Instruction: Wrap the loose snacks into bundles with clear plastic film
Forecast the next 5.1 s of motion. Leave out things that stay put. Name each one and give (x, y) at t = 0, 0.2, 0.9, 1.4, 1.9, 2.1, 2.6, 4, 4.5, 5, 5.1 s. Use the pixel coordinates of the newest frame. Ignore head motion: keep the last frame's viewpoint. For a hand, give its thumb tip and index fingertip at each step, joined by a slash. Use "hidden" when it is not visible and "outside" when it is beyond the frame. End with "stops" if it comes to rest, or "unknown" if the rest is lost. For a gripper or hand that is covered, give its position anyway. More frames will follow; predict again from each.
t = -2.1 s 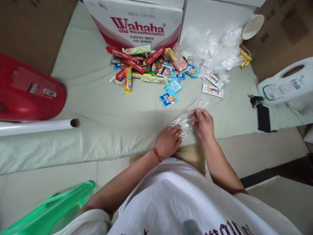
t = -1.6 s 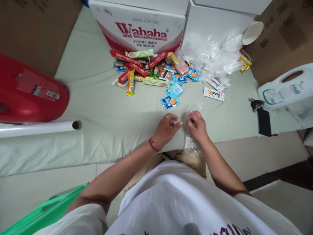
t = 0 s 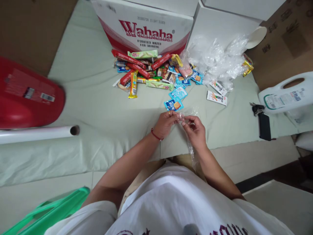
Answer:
left hand: (182, 115)/(180, 118) (183, 116)/(178, 118) (183, 123)/(179, 124) (186, 122)/(181, 118) (182, 117)/(180, 118) (183, 118)/(181, 119) (182, 116)/(178, 118) (180, 117)/(178, 120) (178, 124)/(186, 117) (178, 125)/(177, 127) (180, 125)/(177, 128)
right hand: (182, 124)/(184, 119) (182, 125)/(184, 120) (186, 119)/(183, 122) (185, 119)/(186, 121) (184, 121)/(185, 121) (181, 123)/(182, 122) (184, 122)/(184, 123) (185, 119)/(188, 122) (190, 118)/(193, 120) (198, 114)/(201, 117) (201, 114)/(205, 117)

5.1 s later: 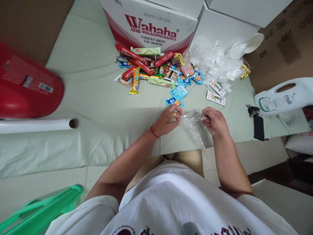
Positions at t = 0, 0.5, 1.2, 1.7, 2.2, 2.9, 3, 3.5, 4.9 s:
clear plastic film sheet: (193, 127) (194, 126) (187, 117) (183, 123) (181, 118) (177, 115) (176, 114) (180, 115) (172, 127)
left hand: (181, 122)/(178, 125) (181, 126)/(170, 122) (170, 116)/(162, 102) (179, 132)/(178, 137) (169, 126)/(164, 132) (153, 122)/(147, 129) (148, 120)/(142, 123) (171, 127)/(164, 98) (151, 142)/(155, 145)
right hand: (202, 112)/(205, 115) (209, 103)/(208, 109) (201, 120)/(201, 124) (189, 125)/(189, 129) (200, 116)/(202, 118) (202, 114)/(203, 115) (199, 115)/(201, 116) (198, 119)/(200, 120) (203, 137)/(199, 135)

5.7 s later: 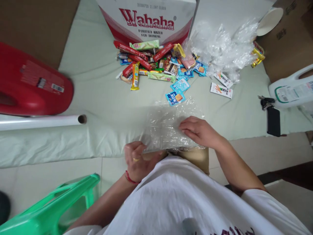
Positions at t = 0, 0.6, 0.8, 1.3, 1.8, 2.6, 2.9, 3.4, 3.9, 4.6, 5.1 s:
clear plastic film sheet: (171, 127) (171, 129) (170, 128) (172, 122) (172, 126) (174, 124) (175, 123) (171, 121) stops
yellow snack bar: (135, 76) (135, 76) (135, 76) (135, 76) (135, 76) (135, 76) (135, 76) (135, 76) (135, 76) (134, 73) (166, 81)
yellow snack bar: (144, 72) (144, 72) (144, 72) (144, 72) (144, 72) (144, 72) (144, 72) (144, 72) (144, 72) (158, 74) (171, 76)
light green snack bar: (162, 77) (162, 77) (162, 77) (162, 77) (162, 77) (162, 77) (162, 77) (158, 75) (160, 80) (175, 86) (175, 86)
left hand: (158, 147)/(147, 143) (139, 140)/(139, 143) (135, 144)/(135, 149) (159, 132)/(162, 133) (160, 122)/(153, 109) (160, 112)/(158, 101) (160, 107)/(158, 96) (160, 108)/(158, 96) (160, 108)/(157, 97) (159, 108)/(158, 99) (159, 106)/(157, 96)
right hand: (184, 130)/(177, 130) (173, 125)/(168, 124) (173, 124)/(169, 120) (171, 127)/(164, 122) (190, 138)/(187, 124) (198, 97)/(201, 97) (201, 93)/(205, 93) (166, 78)/(164, 75) (157, 74)/(157, 71) (132, 77)/(140, 80) (166, 89)/(167, 88)

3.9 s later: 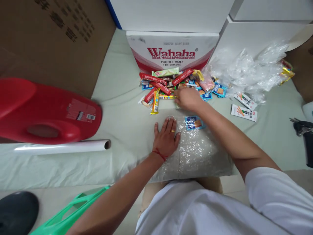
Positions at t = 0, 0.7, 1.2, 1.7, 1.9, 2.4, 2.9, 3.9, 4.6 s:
yellow snack bar: (156, 102) (156, 99) (189, 112) (193, 142) (195, 144) (191, 148) stops
yellow snack bar: (166, 97) (180, 102) (195, 107) (197, 135) (200, 134) (190, 142) (194, 142) stops
light green snack bar: (180, 104) (194, 109) stops
red sausage stick: (161, 88) (161, 88) (161, 88) (161, 88) (161, 88) (161, 88) (161, 88) (161, 88) (169, 104)
right hand: (178, 99)/(176, 95) (154, 103)/(160, 104) (188, 119)/(189, 116) (203, 146)/(203, 143) (201, 142)/(201, 138) (196, 152)/(192, 139) (200, 151)/(198, 143) (193, 135)/(191, 129) (179, 107)/(177, 103)

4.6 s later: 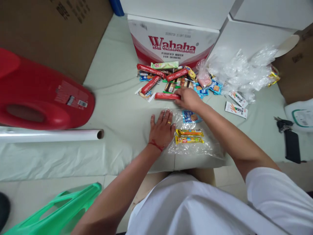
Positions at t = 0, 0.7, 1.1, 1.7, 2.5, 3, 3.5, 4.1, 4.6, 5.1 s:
clear plastic film sheet: (188, 137) (188, 137) (188, 137) (188, 137) (188, 137) (190, 137) (191, 134) (183, 126) (183, 127) (186, 127)
light green snack bar: (191, 104) (191, 104) (191, 104) (190, 114) (188, 135) (198, 138) stops
red sausage stick: (167, 97) (186, 114) (205, 117) (202, 94) stops
left hand: (174, 125)/(172, 113) (174, 125)/(174, 113) (174, 125)/(173, 112) (174, 125)/(173, 112) (174, 124)/(173, 112) (173, 124)/(172, 113) (173, 124)/(173, 113) (167, 129)/(167, 117) (162, 128)/(162, 127) (194, 140)/(198, 130)
right hand: (177, 100)/(175, 97) (194, 118)/(190, 112) (211, 123)/(209, 117) unknown

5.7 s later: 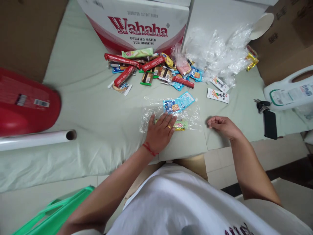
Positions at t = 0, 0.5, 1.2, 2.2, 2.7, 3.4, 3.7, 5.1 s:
clear plastic film sheet: (172, 118) (172, 117) (170, 125) (168, 124) (170, 125) (176, 126) (176, 127) (167, 121)
yellow snack bar: (178, 129) (178, 129) (171, 129) (165, 128) (168, 129) (173, 129) (173, 129) hidden
light green snack bar: (179, 124) (179, 124) (170, 124) (164, 123) (159, 124) (173, 124) (174, 124) (166, 119)
left hand: (174, 127)/(178, 117) (170, 125)/(173, 120) (168, 128)/(170, 127) (141, 120)/(134, 115) (144, 124)/(143, 125) (164, 129)/(168, 119) (168, 131)/(169, 118) (166, 137)/(169, 120)

